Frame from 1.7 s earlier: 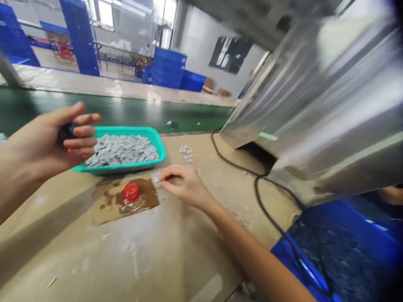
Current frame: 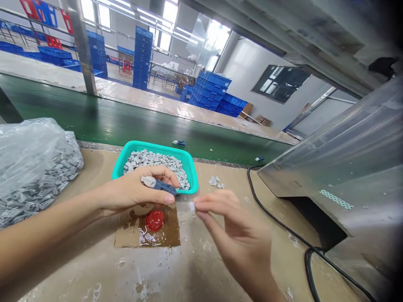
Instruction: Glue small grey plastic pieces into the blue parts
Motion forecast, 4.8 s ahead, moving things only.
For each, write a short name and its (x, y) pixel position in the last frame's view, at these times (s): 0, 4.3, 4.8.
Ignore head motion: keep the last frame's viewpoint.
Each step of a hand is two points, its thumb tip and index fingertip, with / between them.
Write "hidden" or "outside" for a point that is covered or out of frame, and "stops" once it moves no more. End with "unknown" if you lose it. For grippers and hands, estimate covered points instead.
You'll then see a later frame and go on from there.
blue plastic part with grey tip: (179, 143) hidden (148, 157)

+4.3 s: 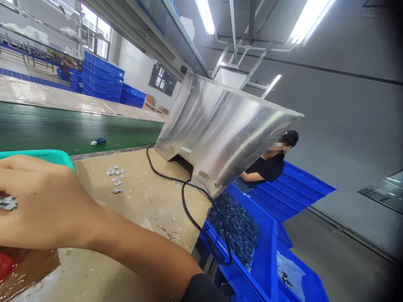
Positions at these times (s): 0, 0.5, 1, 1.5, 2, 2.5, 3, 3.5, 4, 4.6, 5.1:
blue plastic part with grey tip: (98, 142) (98, 142) (98, 142) (98, 142) (98, 142) (98, 142) (98, 142) (98, 142) outside (15, 187) outside
small grey plastic piece: hidden (42, 211) (48, 247) (40, 236) outside hidden hidden hidden hidden hidden hidden

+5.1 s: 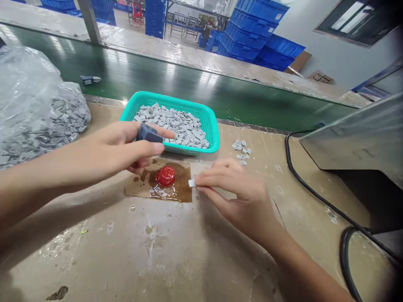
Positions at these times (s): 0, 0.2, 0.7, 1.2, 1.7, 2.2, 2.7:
blue plastic part with grey tip: (149, 134) (151, 134) (181, 164) (182, 197) (191, 200) (221, 171) (190, 94)
small grey plastic piece: (192, 183) (191, 192) (191, 190) (202, 181) (204, 200) (193, 178) hidden
left hand: (166, 149)/(173, 142) (163, 142)/(173, 134) (179, 176)/(195, 156) (185, 208)/(186, 200) (191, 212)/(189, 208) (195, 174)/(198, 160) (191, 83)/(188, 72)
right hand: (199, 182)/(194, 188) (200, 191)/(195, 199) (201, 188)/(196, 198) (210, 183)/(203, 187) (212, 203)/(211, 205) (216, 212)/(199, 186) (227, 228)/(225, 201)

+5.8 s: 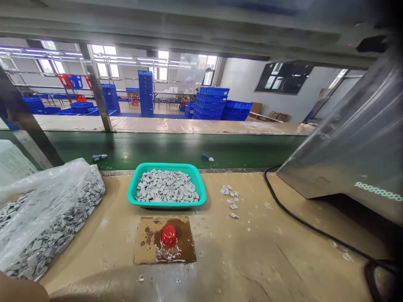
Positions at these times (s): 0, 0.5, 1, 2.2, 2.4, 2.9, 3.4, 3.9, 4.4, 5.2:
blue plastic part with grey tip: (207, 157) (207, 157) (207, 157) (207, 157) (207, 157) (162, 161) (148, 160) (165, 177) (174, 182) (167, 178)
small grey plastic piece: hidden hidden hidden (200, 190) (202, 186) (205, 200) (193, 253) (192, 250) (193, 251) (193, 254)

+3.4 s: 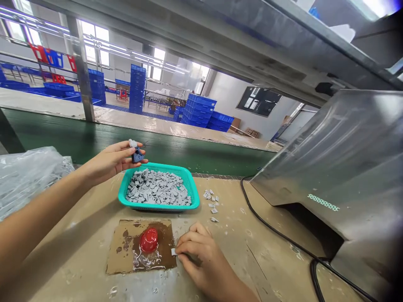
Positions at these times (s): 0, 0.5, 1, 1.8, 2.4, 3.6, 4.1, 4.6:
blue plastic part with grey tip: (136, 153) (156, 172) (165, 179) (160, 173) (176, 192) (147, 150) (128, 100) (125, 106)
small grey plastic piece: (174, 252) (173, 248) (174, 249) (174, 252) (187, 193) hidden hidden hidden
left hand: (138, 147)/(144, 145) (160, 171)/(162, 167) (166, 178)/(173, 169) (170, 174)/(170, 169) (180, 198)/(175, 191) (148, 150)/(155, 148) (136, 114)/(136, 107) (137, 148)/(132, 145)
right hand: (182, 248)/(176, 256) (182, 246)/(174, 254) (182, 247)/(175, 256) (183, 251)/(176, 259) (189, 195)/(188, 190) (191, 185)/(184, 180) (176, 180)/(175, 181) (223, 184)/(219, 182)

